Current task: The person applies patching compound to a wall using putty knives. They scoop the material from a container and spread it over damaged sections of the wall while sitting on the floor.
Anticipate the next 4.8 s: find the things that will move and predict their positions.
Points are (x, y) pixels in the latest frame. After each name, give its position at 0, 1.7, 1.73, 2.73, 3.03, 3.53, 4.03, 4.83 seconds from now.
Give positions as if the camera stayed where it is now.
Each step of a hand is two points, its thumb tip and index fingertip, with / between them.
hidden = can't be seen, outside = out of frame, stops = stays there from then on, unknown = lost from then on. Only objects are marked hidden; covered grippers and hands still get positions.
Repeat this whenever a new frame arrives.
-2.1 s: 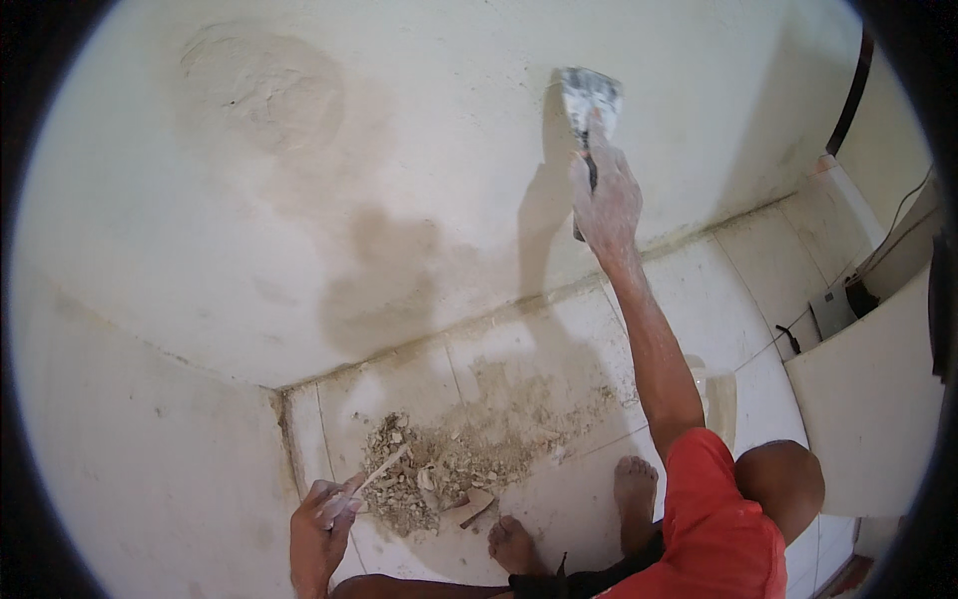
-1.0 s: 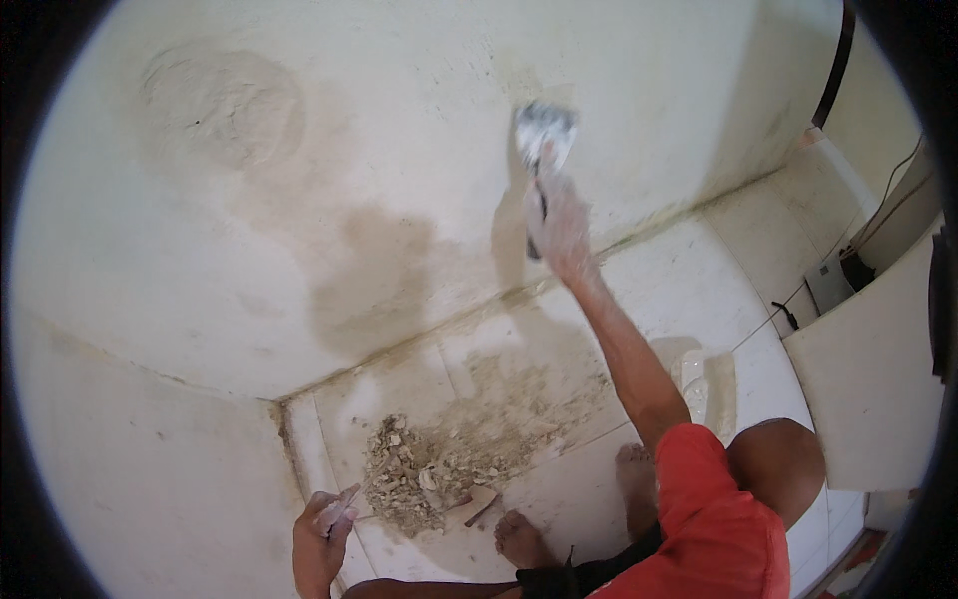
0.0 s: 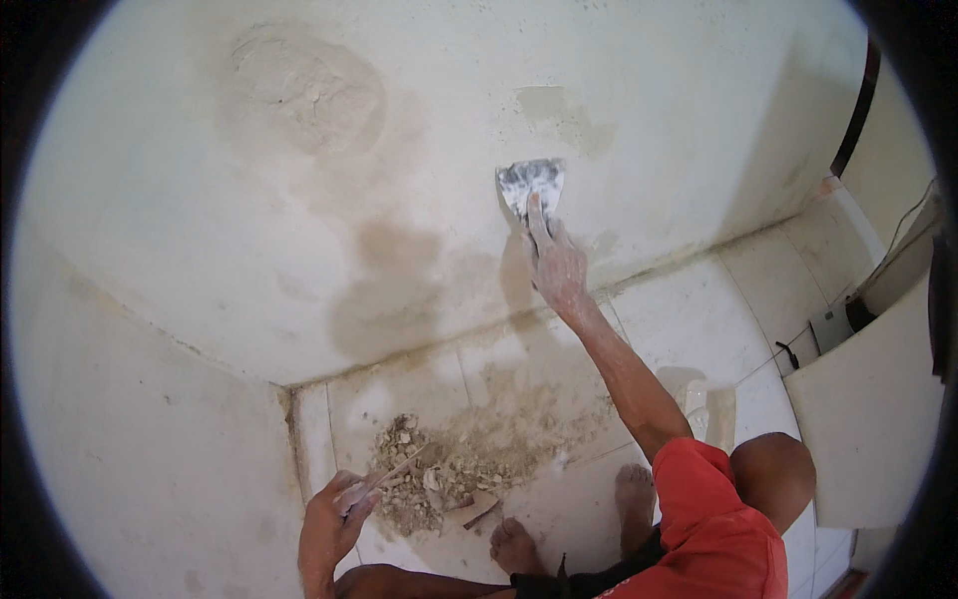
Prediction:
wide putty knife with dark handle: (533, 213) (536, 137) (536, 144) (762, 412) (718, 400) (659, 402) (645, 410) (634, 424)
narrow putty knife: (386, 476) (402, 486) (402, 483) (655, 408) (622, 402) (586, 413) (595, 416) (574, 425)
rectangular plastic tub of compound: (709, 416) (709, 416) (709, 416) (709, 416) (667, 413) (633, 423) stops
left hand: (376, 500)/(377, 479) (388, 509)/(381, 501) (388, 503)/(382, 495) (668, 428)/(656, 422) (635, 423)/(623, 415) (608, 433)/(599, 425) (618, 440)/(608, 431) (596, 442)/(593, 432)
right hand: (536, 241)/(539, 195) (528, 179)/(542, 125) (528, 198)/(538, 147) (757, 424)/(753, 426) (712, 417)/(709, 418) (672, 401)/(673, 396) (651, 414)/(657, 404) (649, 423)/(655, 421)

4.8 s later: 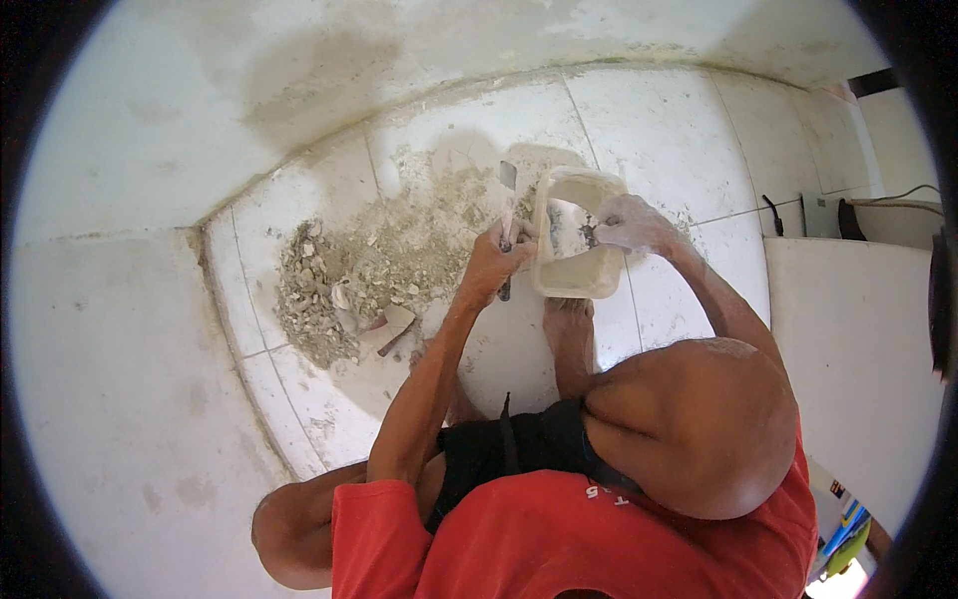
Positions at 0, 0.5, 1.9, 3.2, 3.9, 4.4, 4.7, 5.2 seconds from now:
wide putty knife with dark handle: (584, 231) (620, 229) hidden hidden hidden hidden hidden hidden
narrow putty knife: (506, 222) (507, 218) (552, 138) (549, 122) (567, 118) (551, 126) (539, 123) (531, 127)
left hand: (534, 246)/(530, 233) (530, 237)/(533, 225) (582, 156)/(577, 150) (581, 138)/(576, 136) (590, 142)/(587, 137) (576, 145)/(575, 139) (568, 140)/(563, 135) (559, 145)/(552, 148)
right hand: (604, 233)/(611, 232) (638, 236)/(633, 238) unknown

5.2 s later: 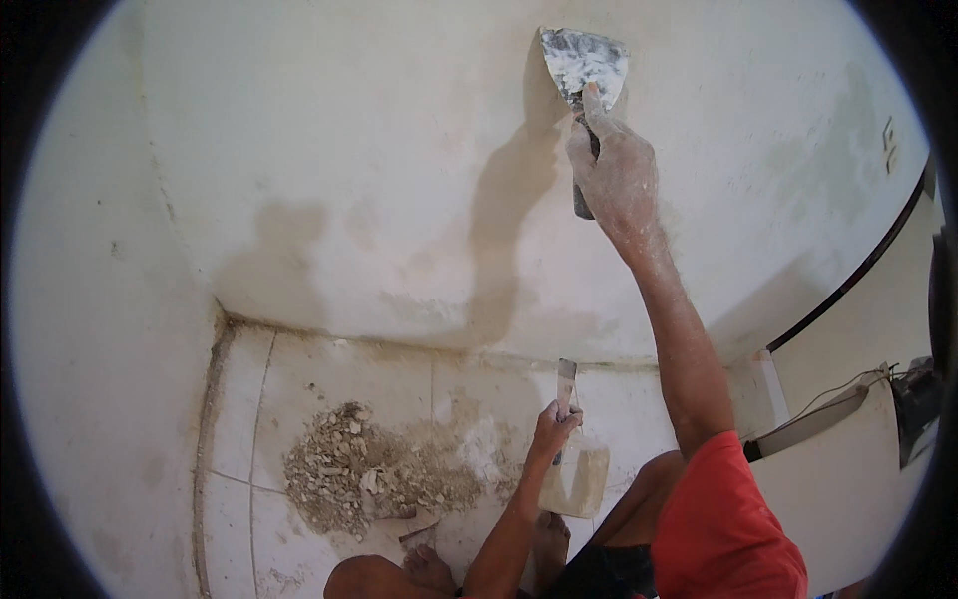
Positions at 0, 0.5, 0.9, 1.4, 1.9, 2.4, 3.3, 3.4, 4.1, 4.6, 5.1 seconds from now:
wide putty knife with dark handle: (585, 99) (556, 157) (613, 175) (635, 134) (655, 104) (585, 188) (599, 221) (614, 191) (661, 324) (647, 356) (675, 357)
narrow putty knife: (564, 400) (561, 401) (564, 401) (563, 404) (564, 402) (558, 403) (556, 405) (561, 405) (562, 359) (604, 379) (624, 390)
left hand: (580, 415)/(573, 416) (578, 415)/(572, 414) (584, 418)/(579, 415) (578, 418)/(575, 415) (579, 416)/(574, 414) (574, 419)/(569, 416) (573, 418)/(567, 415) (571, 414)/(569, 415) (556, 361)/(559, 375) (600, 384)/(595, 395) (613, 398)/(610, 413)
right hand: (581, 127)/(593, 90) (549, 197)/(564, 153) (633, 224)/(625, 173) (676, 177)/(649, 133) (653, 140)/(662, 102) (578, 231)/(592, 186) (588, 260)/(603, 216) (605, 240)/(622, 197) (668, 350)/(654, 346) (665, 369)/(662, 348) (678, 383)/(668, 384)

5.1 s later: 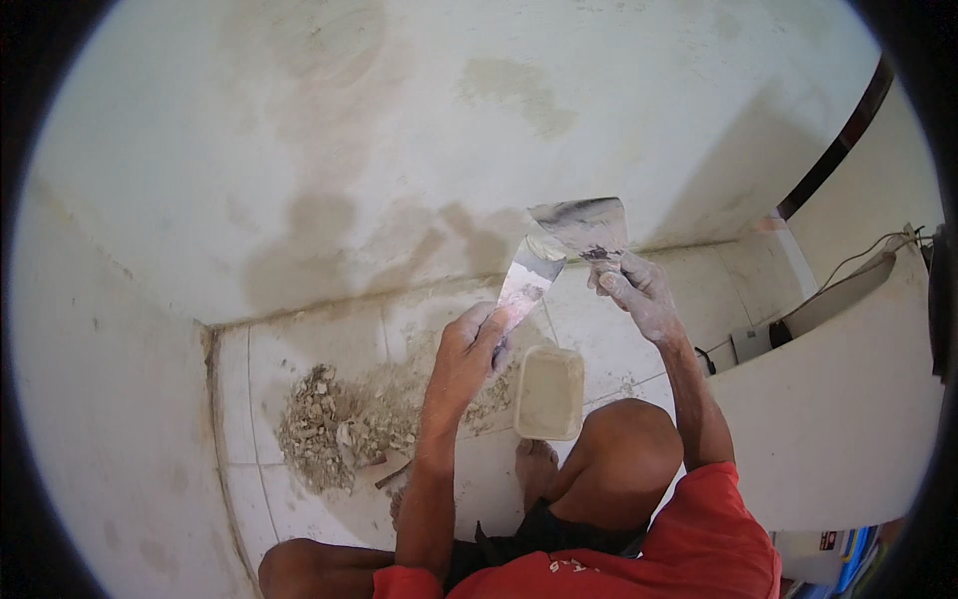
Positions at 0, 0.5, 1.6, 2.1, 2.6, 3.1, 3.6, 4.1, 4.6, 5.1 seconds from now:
wide putty knife with dark handle: (593, 246) (590, 252) (407, 119) (392, 125) (375, 101) (380, 103) (431, 163) outside (340, 128) (325, 66)
narrow putty knife: (518, 299) (510, 300) (416, 304) (393, 324) (398, 326) (402, 331) (410, 321) stops
left hand: (501, 312)/(510, 329) (495, 313)/(502, 330) (424, 318)/(420, 307) (400, 338)/(406, 332) (403, 339)/(411, 336) (404, 339)/(415, 340) (415, 331)/(429, 336) (416, 328)/(431, 332) (404, 331)/(415, 328) (408, 330)/(420, 328)
right hand: (602, 277)/(595, 279) (612, 266)/(611, 249) (436, 170)/(404, 109) (411, 161)/(388, 115) (379, 141)/(369, 90) (389, 151)/(379, 97) (443, 201)/(434, 144) outside (355, 152)/(337, 101) (347, 102)/(323, 51)

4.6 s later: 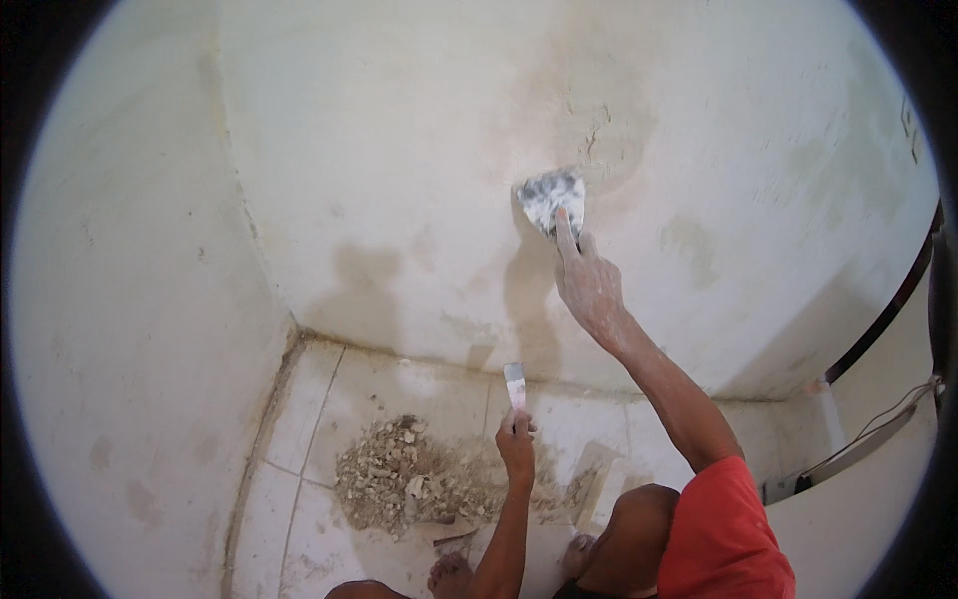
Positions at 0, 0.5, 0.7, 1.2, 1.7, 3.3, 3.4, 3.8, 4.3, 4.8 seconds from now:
wide putty knife with dark handle: (560, 225) (563, 166) (567, 251) (656, 107) (604, 244) (579, 239) (581, 250) (636, 184) (670, 474) (626, 507)
narrow putty knife: (518, 400) (522, 401) (518, 403) (526, 406) (524, 408) (525, 409) (524, 410) (531, 405) (568, 443) (589, 475)
left hand: (520, 412)/(527, 414) (524, 413)/(532, 414) (520, 414)/(529, 418) (527, 415)/(536, 422) (527, 417)/(536, 420) (529, 419)/(536, 424) (530, 419)/(537, 424) (534, 417)/(542, 426) (577, 456)/(569, 454) (597, 493)/(589, 481)
right hand: (563, 250)/(566, 202) (568, 205)/(568, 153) (576, 284)/(573, 240) (645, 131)/(663, 94) (610, 279)/(613, 234) (588, 275)/(583, 229) (592, 287)/(587, 241) (631, 217)/(644, 178) (680, 476)/(674, 475) (642, 507)/(644, 509)

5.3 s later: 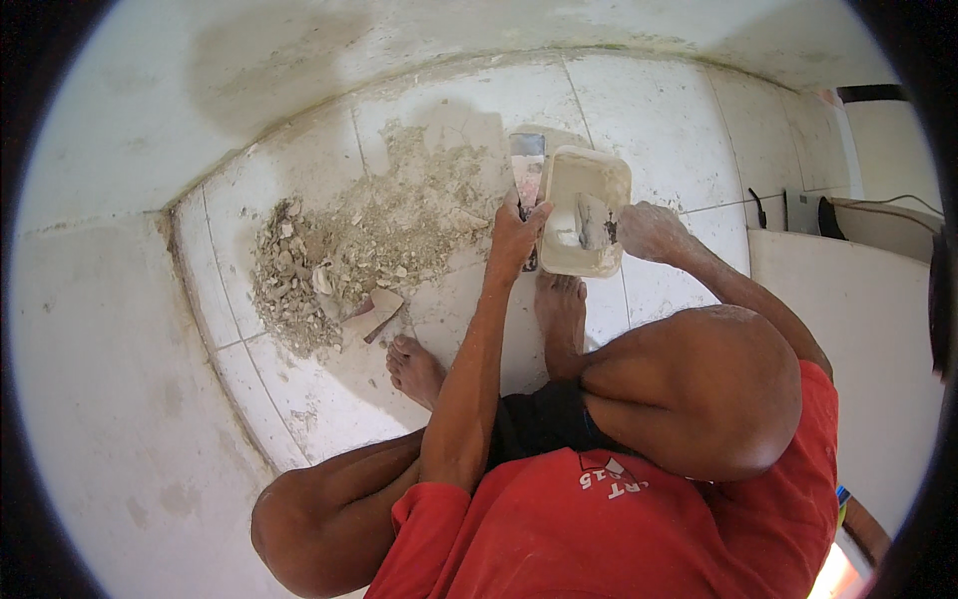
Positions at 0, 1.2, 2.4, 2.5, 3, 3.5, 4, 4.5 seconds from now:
wide putty knife with dark handle: (603, 225) (581, 238) (639, 240) (641, 239) (645, 165) hidden hidden hidden
narrow putty knife: (527, 192) (524, 195) (496, 180) (502, 175) (503, 170) (504, 152) (501, 152) (485, 149)
left hand: (549, 205)/(538, 190) (543, 206)/(535, 197) (503, 184)/(512, 190) (508, 179)/(517, 187) (508, 181)/(516, 188) (514, 158)/(522, 167) (514, 158)/(520, 164) (498, 153)/(506, 156)
right hand: (627, 231)/(636, 235) (617, 269)/(610, 254) (666, 255)/(652, 256) (666, 265)/(652, 263) (664, 198)/(637, 159) unknown

